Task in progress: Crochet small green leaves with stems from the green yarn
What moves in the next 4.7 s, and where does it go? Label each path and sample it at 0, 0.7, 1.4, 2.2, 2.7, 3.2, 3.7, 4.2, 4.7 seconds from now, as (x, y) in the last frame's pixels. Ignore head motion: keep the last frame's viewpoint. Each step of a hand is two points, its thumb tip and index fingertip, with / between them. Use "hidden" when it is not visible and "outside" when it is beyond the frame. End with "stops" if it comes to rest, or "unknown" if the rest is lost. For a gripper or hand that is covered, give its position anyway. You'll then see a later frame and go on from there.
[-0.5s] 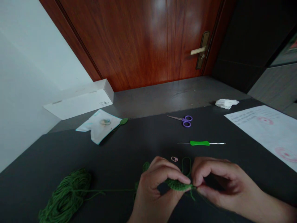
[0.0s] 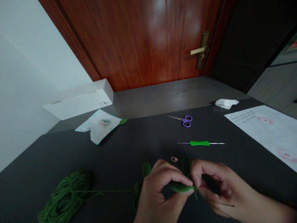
green crocheted leaf with wire stem: (180, 186) (176, 179) (179, 183) (174, 176) (176, 174) (175, 174) (175, 175) (175, 175) (170, 169)
left hand: (188, 188)/(193, 189) (181, 181)/(184, 179) (186, 182)/(190, 182) (182, 175)/(183, 175) (186, 178)/(184, 176) (186, 177)/(182, 176) (187, 177)/(183, 177) (188, 177)/(184, 177) (180, 171)/(178, 171)
right hand: (200, 194)/(203, 192) (190, 187)/(189, 180) (198, 184)/(201, 185) (187, 179)/(188, 179) (187, 178)/(192, 183) (188, 177)/(193, 183) (188, 175)/(190, 178) (188, 182)/(191, 182) (188, 184)/(189, 183)

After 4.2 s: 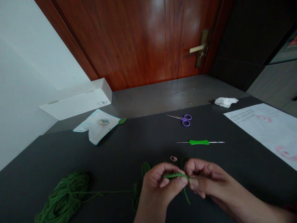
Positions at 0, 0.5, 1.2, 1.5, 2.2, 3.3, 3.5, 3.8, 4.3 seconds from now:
green crocheted leaf with wire stem: (174, 176) (170, 170) (169, 172) (166, 171) (171, 172) (179, 172) (176, 172) (175, 173) (177, 164)
left hand: (187, 178)/(183, 178) (180, 172)/(177, 172) (180, 173)/(177, 172) (176, 173)/(174, 171) (181, 174)/(176, 170) (178, 168)/(178, 172) (172, 163)/(171, 178) (170, 159)/(171, 176) (179, 171)/(176, 170)
right hand: (188, 183)/(191, 183) (187, 185)/(189, 183) (185, 182)/(186, 183) (185, 186)/(189, 192) (191, 176)/(188, 176) (184, 177)/(185, 182) (183, 175)/(185, 182) (184, 176)/(186, 185) (184, 177)/(182, 177)

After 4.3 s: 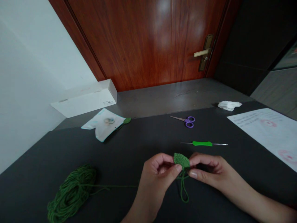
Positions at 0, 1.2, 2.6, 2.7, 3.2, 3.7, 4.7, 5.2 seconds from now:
green crocheted leaf with wire stem: (181, 161) (177, 161) (175, 159) (176, 158) (173, 161) (158, 155) (167, 158) (162, 158)
left hand: (183, 167)/(181, 166) (183, 165)/(181, 166) (163, 147)/(171, 155) (160, 145)/(172, 153) (183, 169)/(181, 166) (167, 158)/(167, 160) (176, 163)/(174, 164) (171, 160)/(170, 157)
right hand: (188, 173)/(186, 173) (185, 172)/(186, 178) (184, 169)/(185, 178) (185, 168)/(185, 178) (184, 171)/(186, 180) (174, 171)/(171, 168) (182, 157)/(182, 161) (173, 174)/(177, 181)

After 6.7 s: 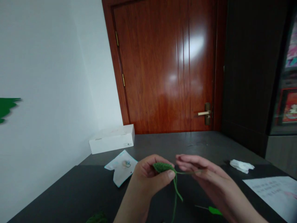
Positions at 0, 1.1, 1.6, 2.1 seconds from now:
right hand: (195, 167)/(184, 160) (178, 169)/(176, 179) unknown

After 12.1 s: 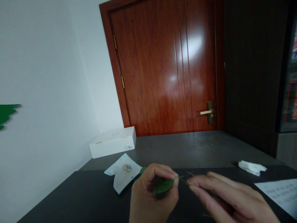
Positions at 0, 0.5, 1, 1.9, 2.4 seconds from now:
green crocheted leaf with wire stem: (164, 186) (163, 183) (167, 186) (166, 189) (157, 181)
left hand: (174, 181)/(175, 184) (184, 189)/(176, 189) (178, 184)/(179, 186) (177, 185)/(179, 187) (176, 180)/(171, 182)

